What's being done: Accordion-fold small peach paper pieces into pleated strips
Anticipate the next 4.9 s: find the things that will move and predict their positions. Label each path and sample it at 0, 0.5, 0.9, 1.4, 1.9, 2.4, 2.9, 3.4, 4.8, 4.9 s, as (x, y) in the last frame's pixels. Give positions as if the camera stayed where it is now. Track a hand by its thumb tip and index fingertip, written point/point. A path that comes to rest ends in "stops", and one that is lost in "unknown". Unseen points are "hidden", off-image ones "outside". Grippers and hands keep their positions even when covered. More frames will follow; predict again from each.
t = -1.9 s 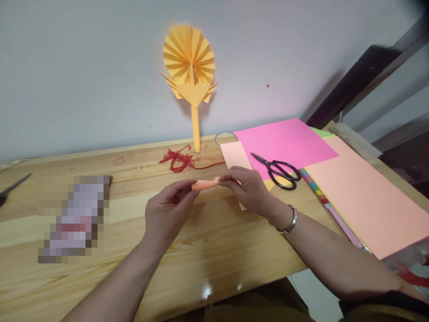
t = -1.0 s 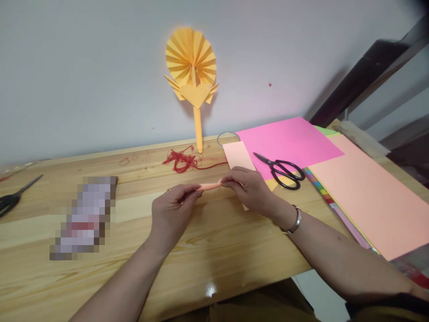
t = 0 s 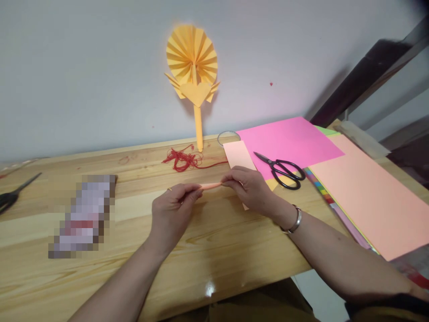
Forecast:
small folded peach paper piece: (210, 185) (211, 185) (211, 188) (211, 191) stops
left hand: (199, 191)/(198, 188) (200, 190)/(201, 190) (203, 191)/(205, 189) (205, 194)/(209, 189) (206, 194)/(210, 190) (207, 196)/(211, 191) (208, 198)/(212, 193) (206, 196)/(209, 190) (207, 200)/(212, 195) (207, 199)/(213, 194)
right hand: (226, 182)/(222, 185) (227, 180)/(222, 184) (225, 182)/(221, 186) (224, 186)/(219, 190) (225, 187)/(219, 191) (224, 188)/(219, 193) (224, 190)/(218, 195) (224, 189)/(219, 192) (218, 194)/(216, 195) (218, 193)/(214, 194)

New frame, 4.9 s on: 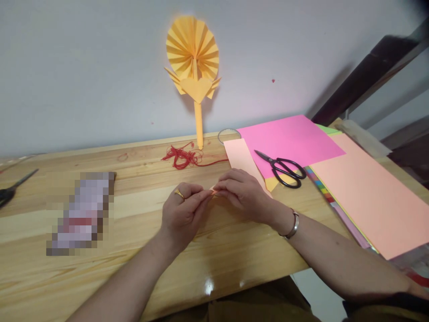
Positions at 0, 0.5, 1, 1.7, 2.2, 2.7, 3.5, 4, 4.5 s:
small folded peach paper piece: (212, 191) (213, 193) (213, 193) (214, 195) (211, 192) (216, 202) (216, 191) stops
right hand: (219, 191)/(215, 191) (218, 192)/(214, 193) (220, 191)/(217, 193) (222, 193)/(220, 196) (228, 173)/(220, 171) (219, 185)/(224, 194) (222, 177)/(226, 185) (221, 179)/(226, 187) (221, 178)/(223, 184)

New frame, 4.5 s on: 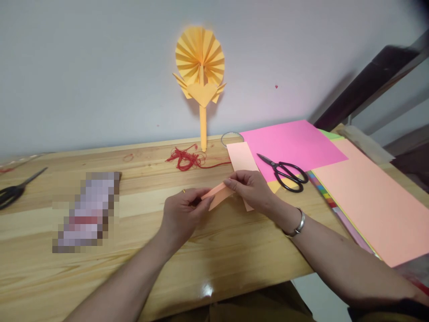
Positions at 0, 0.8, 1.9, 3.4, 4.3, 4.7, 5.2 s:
small folded peach paper piece: (219, 194) (220, 194) (219, 193) (219, 209) (220, 200) (205, 181) (206, 185)
left hand: (210, 197)/(212, 191) (214, 198)/(208, 185) (210, 194)/(210, 194) (216, 204)/(217, 209) (215, 202)/(214, 204) (207, 189)/(203, 189) (213, 194)/(209, 185)
right hand: (224, 180)/(226, 186) (225, 187)/(222, 187) (225, 185)/(223, 186) (223, 198)/(218, 202) (231, 175)/(230, 176) (219, 189)/(217, 189) (219, 190)/(222, 197)

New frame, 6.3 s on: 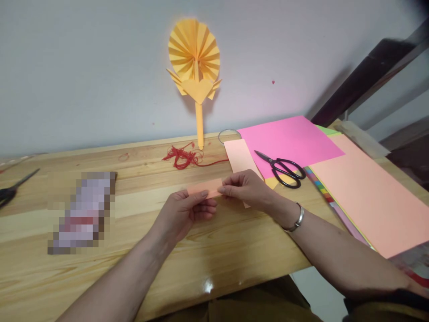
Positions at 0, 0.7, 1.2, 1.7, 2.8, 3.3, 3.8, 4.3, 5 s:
left hand: (210, 194)/(211, 197) (210, 199)/(210, 201) (211, 197)/(211, 200) (215, 198)/(214, 202) (217, 199)/(217, 198) (215, 200)/(214, 198) (217, 200)/(215, 200) (213, 196)/(212, 199) (217, 200)/(216, 202)
right hand: (218, 190)/(227, 198) (221, 183)/(228, 194) (221, 183)/(227, 194) (217, 191)/(225, 200) (215, 194)/(231, 199) (217, 188)/(226, 200) (215, 199)/(228, 204) (217, 192)/(233, 198) (214, 198)/(230, 203)

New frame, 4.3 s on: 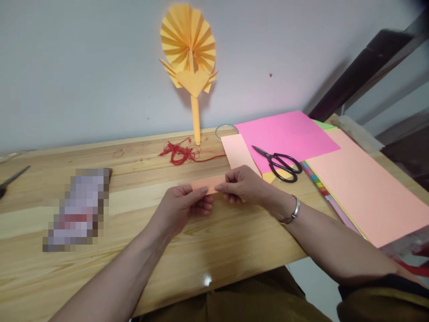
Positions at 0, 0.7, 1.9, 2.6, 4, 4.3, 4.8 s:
small folded peach paper piece: (208, 185) (206, 188) (199, 185) stops
right hand: (214, 187)/(230, 193) (211, 192)/(227, 197) (214, 187)/(213, 182) stops

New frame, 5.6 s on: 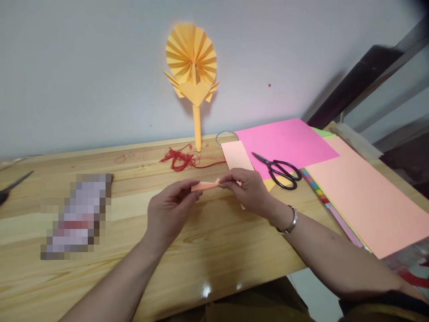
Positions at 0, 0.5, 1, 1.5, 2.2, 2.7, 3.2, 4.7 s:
left hand: (198, 191)/(195, 183) (198, 192)/(197, 184) (198, 192)/(200, 185) (198, 192)/(200, 187) stops

